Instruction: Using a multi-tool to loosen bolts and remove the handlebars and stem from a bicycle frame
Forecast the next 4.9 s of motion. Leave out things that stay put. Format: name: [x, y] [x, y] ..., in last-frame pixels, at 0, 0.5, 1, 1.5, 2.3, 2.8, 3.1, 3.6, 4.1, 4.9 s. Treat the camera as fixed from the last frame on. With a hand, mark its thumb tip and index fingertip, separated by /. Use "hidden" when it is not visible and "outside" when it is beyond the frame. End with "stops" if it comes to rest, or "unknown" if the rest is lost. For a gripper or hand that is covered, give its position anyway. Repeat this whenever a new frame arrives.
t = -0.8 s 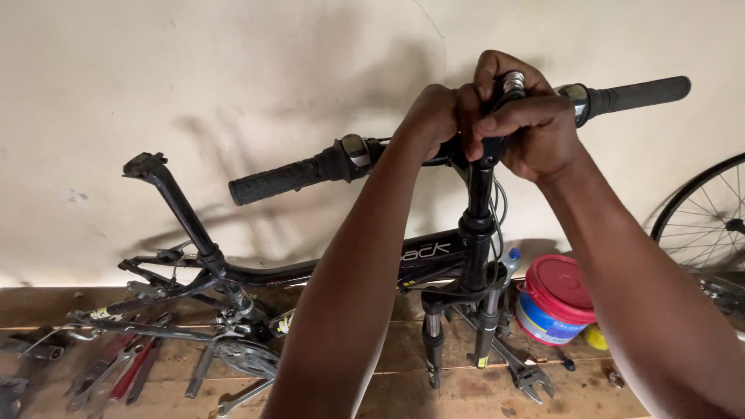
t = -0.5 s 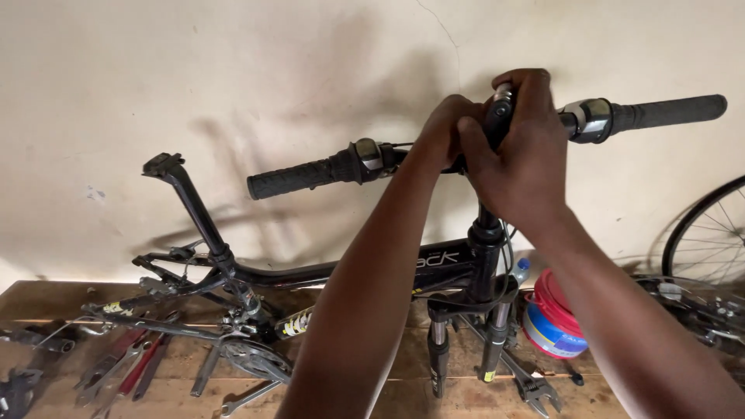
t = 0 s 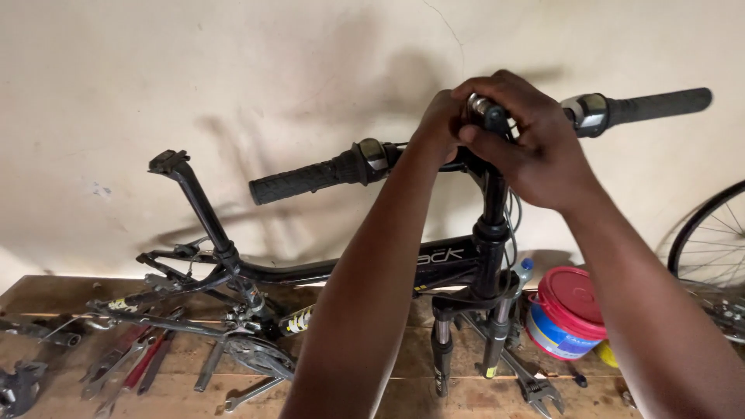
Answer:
black folding multi-tool: [489, 116] [509, 125] [497, 125] [503, 127] [496, 126] [479, 126] [478, 125] [471, 101] [495, 104] [487, 121]
black bicycle frame with handlebars and fork: [490, 244] [497, 247] [493, 251] [495, 243] [481, 238] [480, 236] [483, 236] [477, 229] [474, 228] [475, 236]
left hand: [481, 102]/[478, 115] [487, 68]/[487, 113] [465, 49]/[512, 109] [546, 71]/[548, 117] [502, 64]/[505, 118] [470, 94]/[493, 91] [452, 95]/[502, 88] [492, 98]/[477, 89] [522, 116]/[478, 114] [486, 133]/[508, 112]
right hand: [463, 126]/[455, 97] [501, 125]/[492, 90] [502, 130]/[505, 141] [489, 161]/[505, 112] [446, 232]/[478, 248] [447, 226]/[475, 238] [448, 226]/[479, 238] [445, 218]/[459, 216] [443, 217]/[464, 225] [443, 226]/[464, 232]

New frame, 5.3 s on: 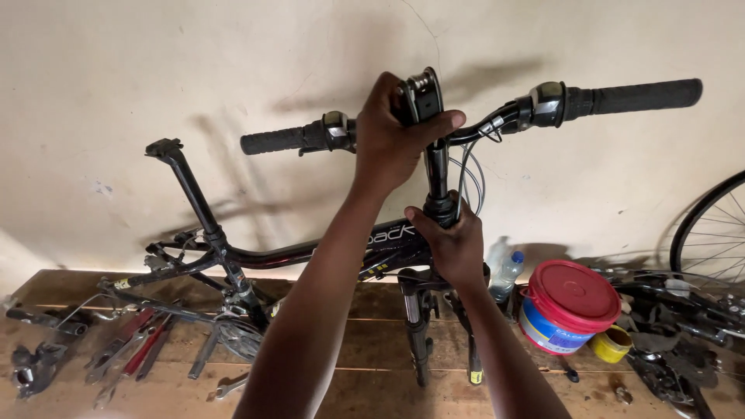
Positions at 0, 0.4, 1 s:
left hand: [458, 117]/[400, 115] [450, 121]/[458, 98] [441, 130]/[425, 98]

